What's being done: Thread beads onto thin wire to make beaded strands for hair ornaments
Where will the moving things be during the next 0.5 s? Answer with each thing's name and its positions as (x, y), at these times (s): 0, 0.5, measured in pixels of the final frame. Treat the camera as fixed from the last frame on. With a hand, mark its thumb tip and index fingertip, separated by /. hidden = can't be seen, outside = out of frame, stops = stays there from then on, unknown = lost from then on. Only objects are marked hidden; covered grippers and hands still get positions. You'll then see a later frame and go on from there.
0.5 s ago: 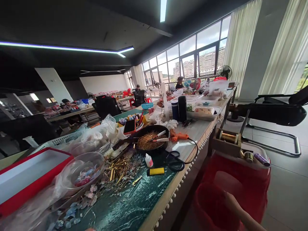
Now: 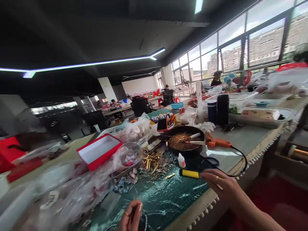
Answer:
white beaded wire strand: (143, 217) outside
left hand: (143, 209)/(142, 206) (137, 217)/(142, 217)
right hand: (213, 182)/(205, 176) (184, 182)/(180, 173)

